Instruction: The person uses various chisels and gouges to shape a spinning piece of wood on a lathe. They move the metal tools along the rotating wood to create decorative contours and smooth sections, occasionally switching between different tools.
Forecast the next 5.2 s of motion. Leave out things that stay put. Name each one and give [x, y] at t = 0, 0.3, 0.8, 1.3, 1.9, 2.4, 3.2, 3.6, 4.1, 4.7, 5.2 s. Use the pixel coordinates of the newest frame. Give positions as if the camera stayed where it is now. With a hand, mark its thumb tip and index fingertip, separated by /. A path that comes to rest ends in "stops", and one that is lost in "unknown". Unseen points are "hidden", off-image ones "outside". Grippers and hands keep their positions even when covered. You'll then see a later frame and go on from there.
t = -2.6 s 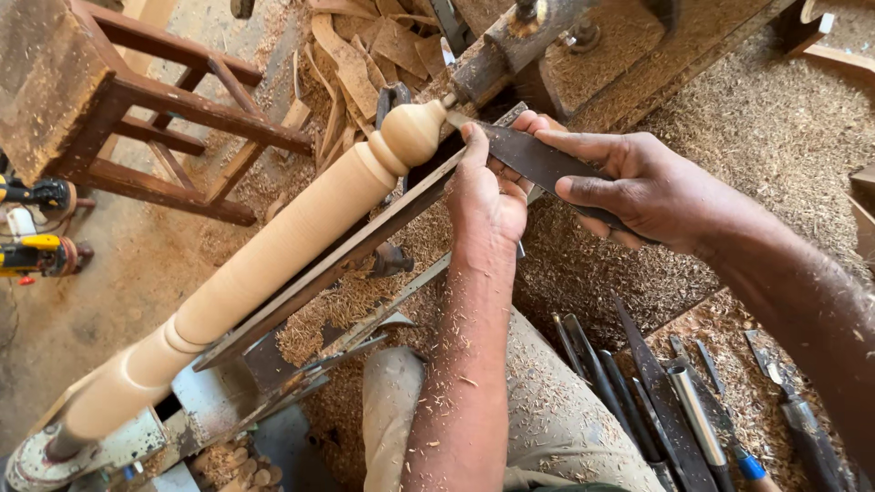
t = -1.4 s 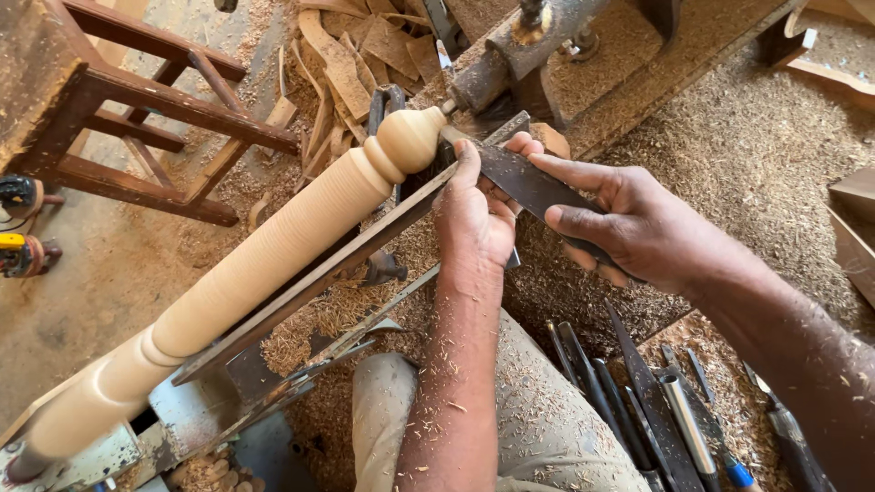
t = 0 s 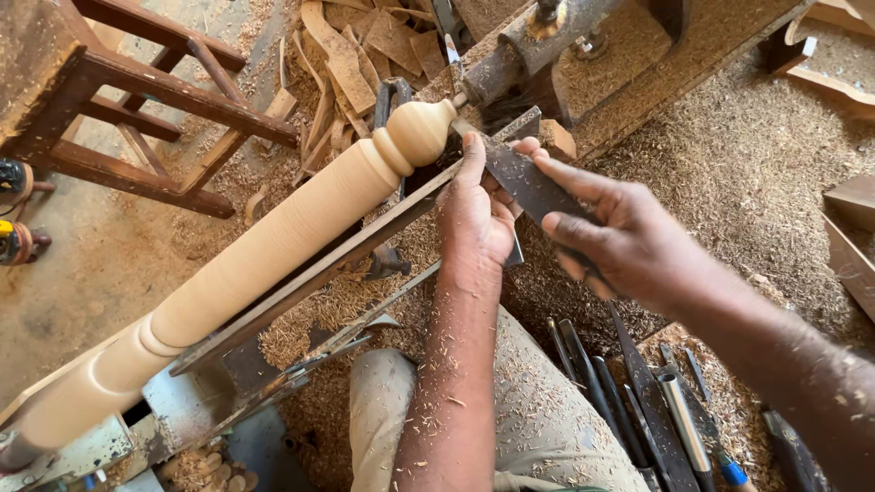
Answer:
short wide flat chisel: [541, 195] [540, 196] [543, 188] [462, 194] [449, 213] [531, 213] [546, 184] [529, 203] [549, 178] [531, 200] [518, 207]
left hand: [466, 139]/[496, 139] [466, 137]/[499, 139] [464, 135]/[505, 137] [440, 131]/[459, 130] [457, 136]/[468, 130] [460, 134]/[506, 142] [447, 152]/[485, 144] [449, 145]/[485, 148] [451, 150]/[490, 144] [454, 139]/[480, 144] [456, 134]/[481, 141]
right hand: [546, 227]/[541, 159] [548, 225]/[539, 157] [562, 217]/[537, 153] [503, 284]/[490, 167] [465, 266]/[476, 192] [536, 250]/[537, 179] [560, 215]/[528, 162] [530, 236]/[517, 164] [559, 203]/[520, 150] [533, 235]/[530, 165] [517, 245]/[518, 156]

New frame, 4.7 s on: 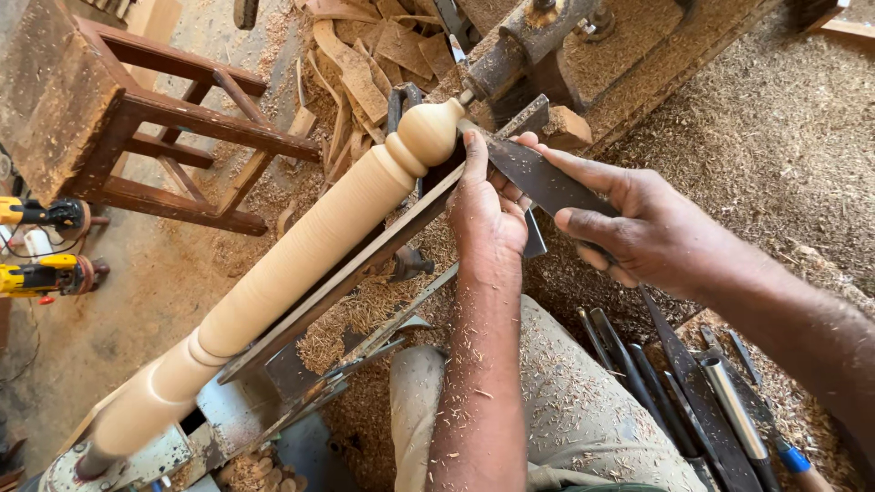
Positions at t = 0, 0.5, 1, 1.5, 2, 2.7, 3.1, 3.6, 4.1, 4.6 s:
short wide flat chisel: [550, 189] [538, 200] [547, 178] [554, 171] [550, 169] [551, 170] [544, 181] [550, 170] [556, 164] [540, 175]
left hand: [468, 136]/[495, 138] [469, 131]/[496, 135] [471, 134]/[497, 139] [490, 129]/[519, 130] [480, 126]/[513, 131] [485, 123]/[512, 130] [477, 131]/[510, 136] [484, 125]/[513, 129] [485, 130]/[518, 128] [484, 129]/[520, 133]
right hand: [554, 223]/[545, 153] [538, 234]/[531, 145] [565, 218]/[553, 155] [586, 205]/[568, 147] [566, 204]/[559, 146] [567, 203]/[557, 140] [556, 210]/[547, 146] [580, 196]/[565, 146] [592, 186]/[569, 133] [574, 209]/[565, 148]

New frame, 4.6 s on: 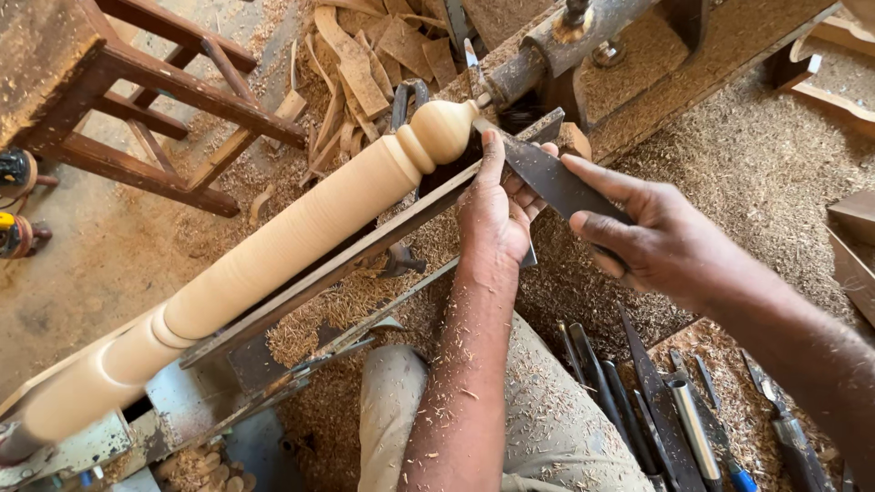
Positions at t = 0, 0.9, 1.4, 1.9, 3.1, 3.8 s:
short wide flat chisel: [558, 187] [652, 177] [765, 403] [774, 440] stops
long flat pointed chisel: [658, 406] [658, 406] [658, 406] [700, 472] [694, 284] [717, 263]
left hand: [487, 136]/[520, 145] [517, 136]/[539, 155] [577, 208]/[570, 187] [494, 142]/[474, 136] [497, 124]/[540, 124] [487, 131]/[520, 133]
right hand: [572, 226]/[567, 165] [662, 191]/[607, 142] [756, 435]/[757, 452] [620, 328]/[645, 325] [690, 305]/[661, 242] [695, 299]/[673, 239]

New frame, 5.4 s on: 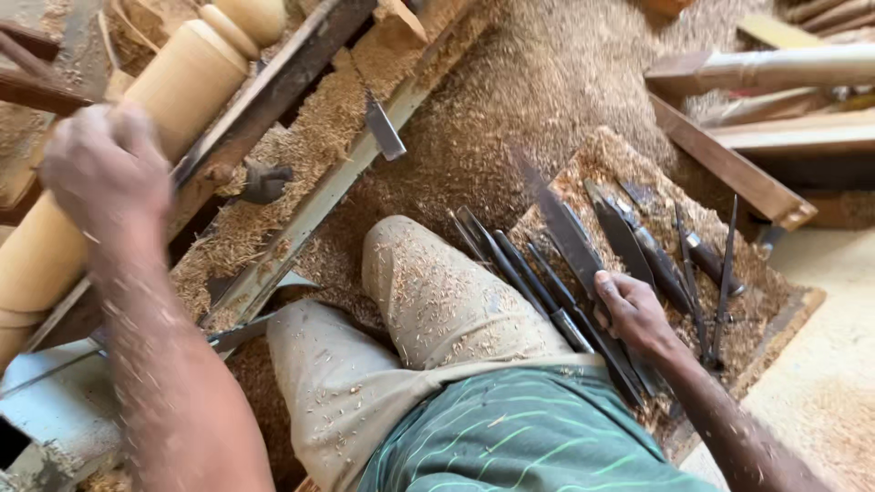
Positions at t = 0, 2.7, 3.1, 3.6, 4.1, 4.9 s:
long flat pointed chisel: [577, 253] hidden hidden [630, 240] [656, 336] [624, 349]
left hand: [122, 108]/[135, 134] [449, 433]/[431, 415] [440, 441]/[423, 415] outside/[477, 460] outside outside

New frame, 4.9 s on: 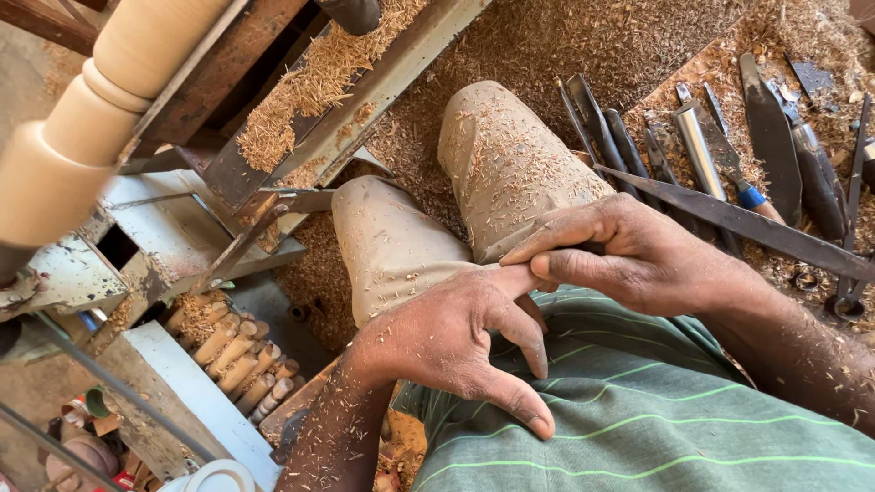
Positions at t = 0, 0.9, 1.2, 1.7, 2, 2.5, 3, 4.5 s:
long flat pointed chisel: [759, 230] [756, 232] [758, 224] [711, 210] [712, 145] [601, 32] [556, 37] [565, 18]
left hand: [538, 438]/[536, 383] [502, 235]/[566, 201] [480, 273]/[505, 230] [532, 196]/[526, 176] [631, 87]/[608, 71] outside outside outside
right hand: [544, 268]/[516, 264] [527, 308]/[554, 269] [553, 255]/[548, 220] [702, 231]/[710, 196] [687, 169]/[710, 116] [585, 88]/outside [588, 68]/[572, 10] [596, 44]/outside

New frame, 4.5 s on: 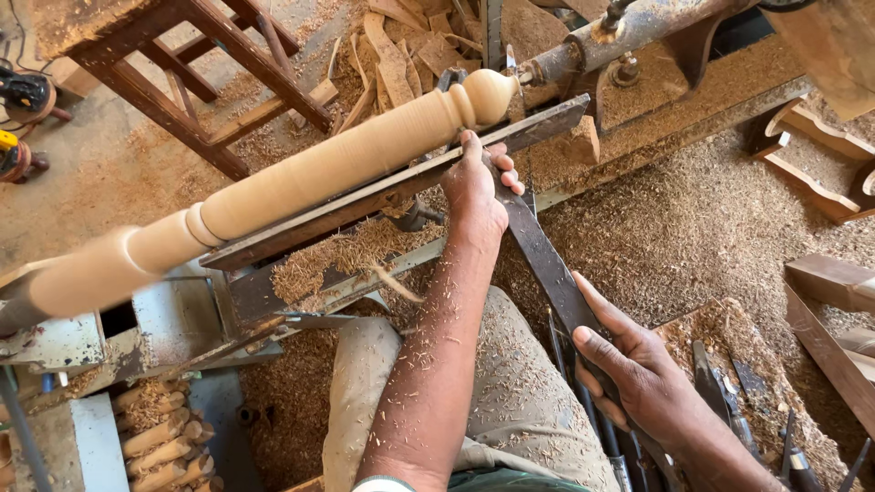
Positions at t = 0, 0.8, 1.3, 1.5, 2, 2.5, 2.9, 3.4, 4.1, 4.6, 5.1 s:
long flat pointed chisel: [558, 284] [551, 289] [548, 283] [546, 287] [645, 359] [702, 451] [661, 461] outside stops
dark gouge with pale handle: [608, 440] [608, 440] [608, 440] [608, 440] [608, 440] [608, 440] [608, 440] [608, 440] [613, 458] [502, 409] [460, 283]
left hand: [465, 129]/[502, 145] [461, 131]/[502, 146] [466, 133]/[503, 145] [463, 132]/[502, 146] [491, 268]/[503, 263] [376, 349]/[399, 342] [371, 370]/[386, 351] [363, 371]/[383, 353] [463, 392]/[473, 380] [522, 256]/[557, 300] [452, 166]/[484, 177]
right hand: [574, 327]/[574, 273] [567, 338]/[566, 283] [568, 335]/[568, 283] [566, 337]/[566, 285] [654, 399]/[646, 428] [721, 473]/outside [678, 418]/[695, 411] [642, 402]/[662, 373] [604, 347]/[617, 346] [578, 319]/[591, 268] [484, 295]/[485, 248]

